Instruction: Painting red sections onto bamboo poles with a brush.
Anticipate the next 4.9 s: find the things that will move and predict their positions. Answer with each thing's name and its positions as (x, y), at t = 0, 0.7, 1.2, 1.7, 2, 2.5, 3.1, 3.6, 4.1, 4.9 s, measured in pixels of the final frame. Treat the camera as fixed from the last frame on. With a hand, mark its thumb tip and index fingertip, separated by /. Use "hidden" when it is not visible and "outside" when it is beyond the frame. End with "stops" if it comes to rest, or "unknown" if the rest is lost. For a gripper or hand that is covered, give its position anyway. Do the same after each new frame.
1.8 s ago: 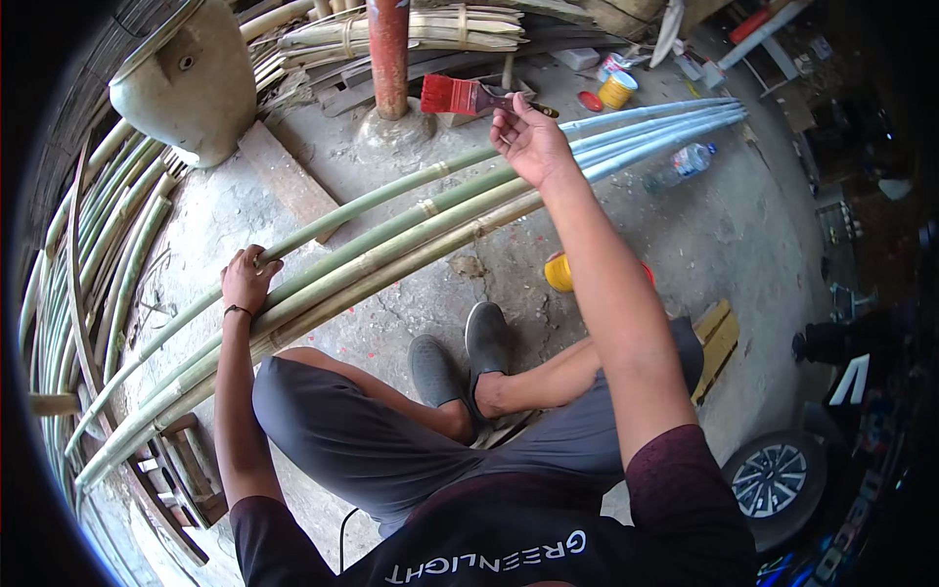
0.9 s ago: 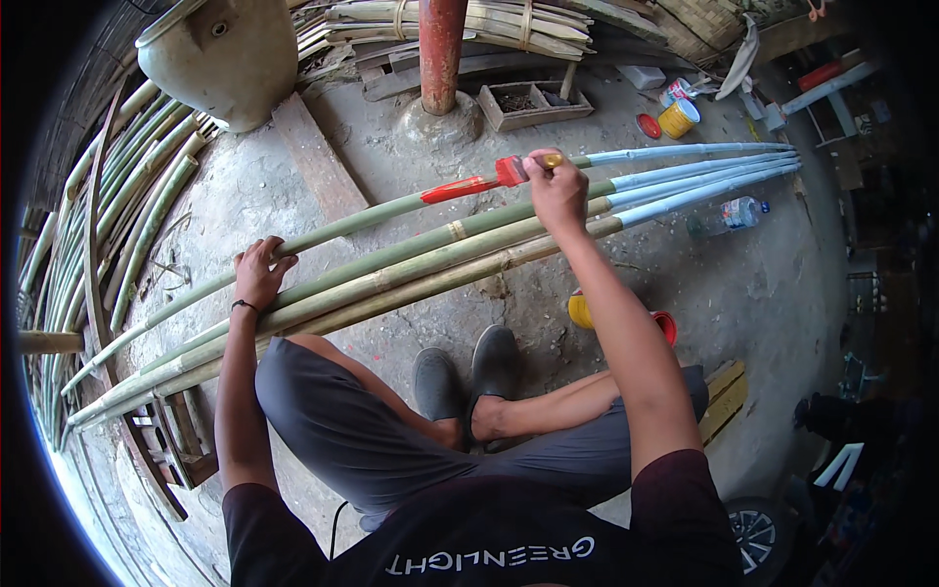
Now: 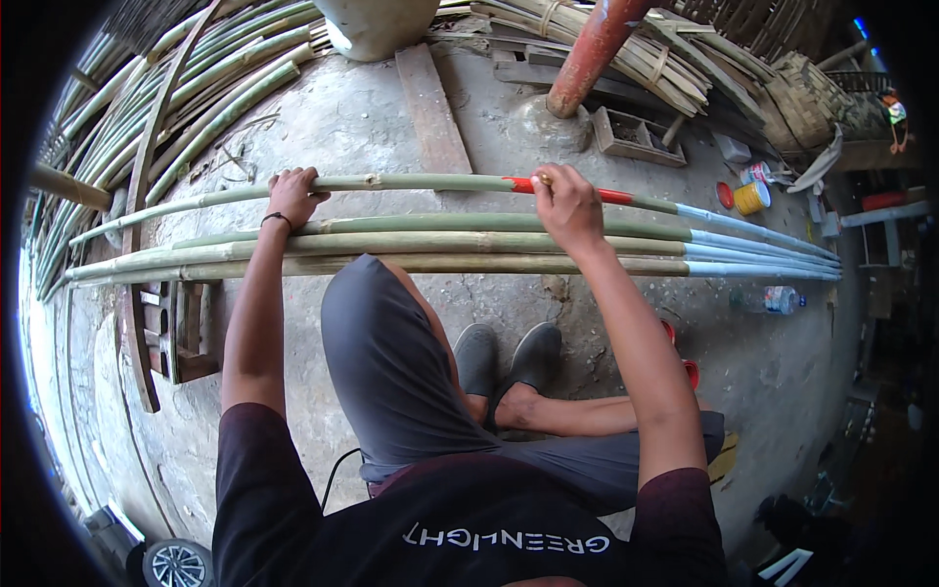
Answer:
paintbrush with red bristles and yellow-tipped handle: (543, 181) (395, 177) (495, 174) (494, 172) (515, 175) (671, 193) (457, 177) (430, 170) (398, 191) (674, 190)
green bamboo pole with blue end: (491, 183) (489, 182) (474, 180) (461, 177) (477, 179) (482, 182) (445, 179) (451, 181) (472, 178) (478, 170)
left hand: (326, 191)/(313, 182) (329, 188)/(316, 184) (334, 184)/(319, 182) (332, 185)/(319, 180) (328, 188)/(313, 178) (320, 189)/(306, 180) (313, 184)/(313, 172) (313, 185)/(314, 174) (311, 189)/(306, 171) (305, 182)/(307, 163)
right hand: (540, 175)/(541, 171) (406, 159)/(410, 162) (492, 168)/(496, 163) (508, 150)/(508, 156) (530, 160)/(533, 162) (675, 186)/(677, 185) (460, 164)/(467, 168) (443, 150)/(446, 152) (410, 190)/(415, 183) (681, 179)/(685, 182)

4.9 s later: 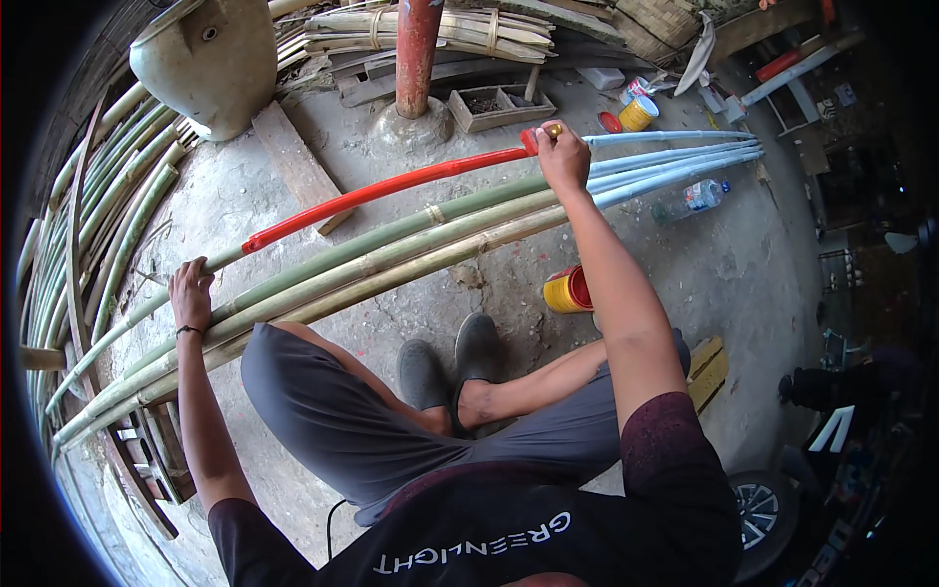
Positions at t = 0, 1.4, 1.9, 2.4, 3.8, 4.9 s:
paintbrush with red bristles and yellow-tipped handle: (538, 138) (554, 129) (559, 138) (566, 158) (565, 124) (563, 162)
right hand: (541, 125)/(547, 125) (561, 112)/(562, 117) (566, 141)/(565, 132) (574, 159)/(572, 150) (572, 120)/(571, 114) (573, 161)/(572, 154)

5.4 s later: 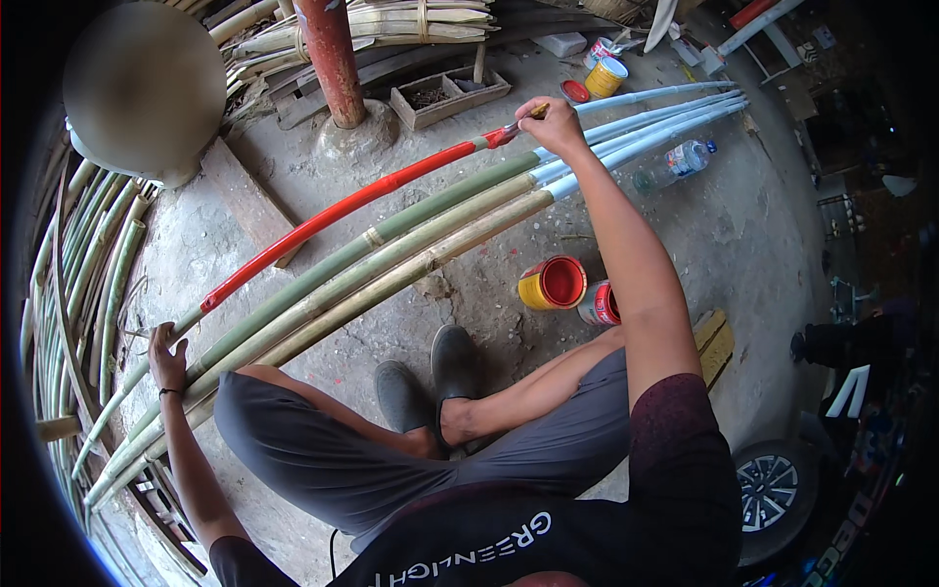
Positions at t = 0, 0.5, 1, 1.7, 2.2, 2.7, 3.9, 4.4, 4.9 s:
paintbrush with red bristles and yellow-tipped handle: (514, 128) (524, 138) (543, 91) (529, 103) (511, 94) (513, 107) (382, 160) (627, 235) (570, 271)
green bamboo pole with blue end: (311, 226) (312, 228) (307, 218) (301, 199) (301, 201) (303, 196) (293, 204) (311, 182) (295, 190)
left hand: (179, 337)/(170, 322) (176, 338)/(168, 327) (162, 337)/(155, 321) (175, 315)/(160, 319) (174, 310)/(161, 314) (174, 313)/(162, 314) (173, 309)/(161, 302) stops
right hand: (521, 117)/(520, 112) (532, 132)/(530, 127) (552, 86)/(552, 81) (534, 103)/(539, 94) (511, 82)/(517, 81) (538, 88)/(529, 95) (387, 144)/(394, 146) (666, 212)/(659, 211) (579, 261)/(584, 261)

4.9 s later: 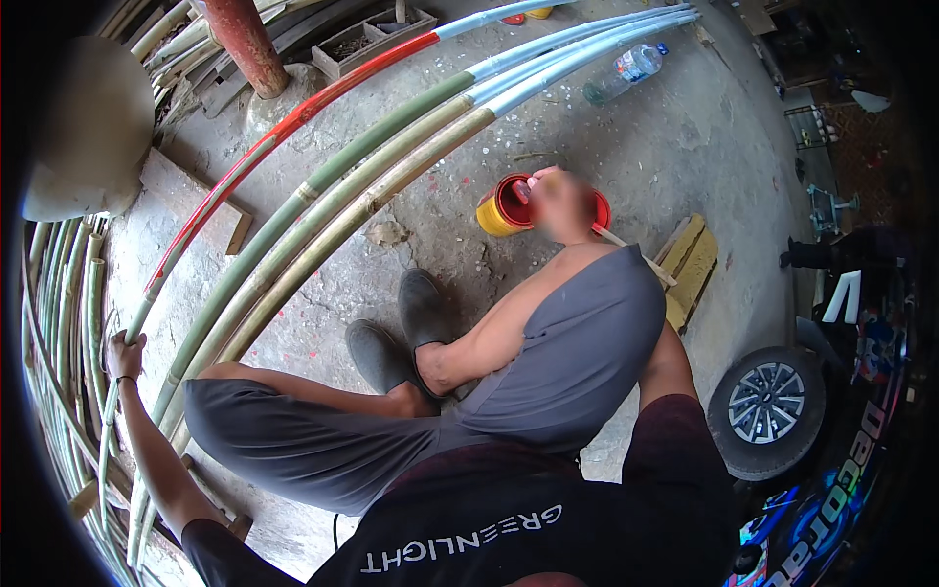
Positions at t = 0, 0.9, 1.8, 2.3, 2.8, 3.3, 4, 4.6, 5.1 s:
paintbrush with red bristles and yellow-tipped handle: (527, 189) (540, 204) (403, 59) (357, 72) (298, 104) (169, 241) (151, 293) (177, 220) (311, 91)
green bamboo pole with blue end: (235, 175) (243, 168) (238, 186) (242, 182) (244, 177) (224, 188) (221, 185) (216, 193) (228, 186)
right hand: (535, 176)/(541, 176) (572, 187)/(568, 192) (457, 27)/(444, 25) (361, 66)/(365, 61) (299, 89)/(305, 83) (162, 218)/(168, 214) (152, 288)/(151, 281) (173, 221)/(176, 215) (311, 65)/(315, 64)

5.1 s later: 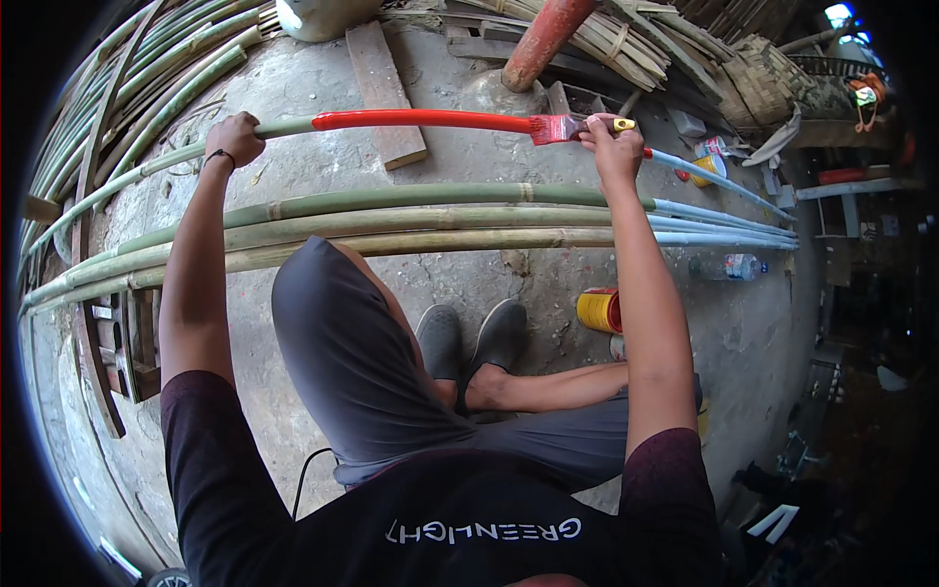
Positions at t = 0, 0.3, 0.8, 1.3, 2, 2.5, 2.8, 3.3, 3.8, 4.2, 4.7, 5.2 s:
paintbrush with red bristles and yellow-tipped handle: (574, 128) (644, 147) (620, 151) (601, 152) (653, 152) (574, 124) (628, 141) (600, 138) (623, 147) (602, 145) (596, 144) (442, 122)
green bamboo pole with blue end: (433, 117) (435, 120) (434, 119) (439, 113) (435, 101) (435, 97) (432, 100) (429, 105) (429, 108) (426, 111) (421, 112) (410, 113)
right hand: (592, 113)/(592, 114) (656, 138)/(657, 139) (637, 147)/(636, 147) (612, 159)/(614, 157) (659, 156)/(660, 152) (583, 130)/(585, 126) (633, 141)/(636, 137) (606, 139)/(609, 136) (632, 150)/(635, 147) (613, 148)/(616, 145) (612, 147)/(609, 147) (441, 121)/(444, 116)

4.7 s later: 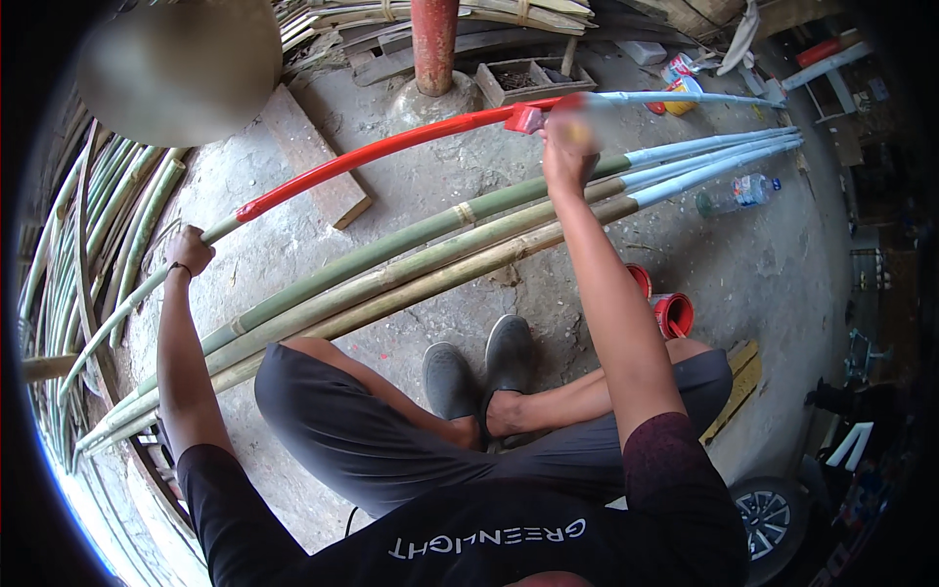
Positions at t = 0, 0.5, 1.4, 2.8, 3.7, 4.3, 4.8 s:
paintbrush with red bristles and yellow-tipped handle: (536, 120) (345, 181) (650, 189) (637, 287) (642, 288) (645, 284) (648, 280)
green bamboo pole with blue end: (418, 230) (418, 230) (418, 230) (418, 230) (402, 215) (394, 208) (394, 219)
left hand: (207, 244)/(203, 237) (208, 246)/(204, 239) (203, 245)/(195, 220) (235, 379)/(212, 369) (241, 334)/(216, 296) (234, 345)/(221, 330) (238, 361)/(232, 344)
right hand: (554, 116)/(552, 117) (344, 181)/(345, 174) (685, 153)/(679, 153) (644, 273)/(645, 270) (656, 271)/(657, 271) (661, 273)/(663, 274) (678, 275)/(670, 275)

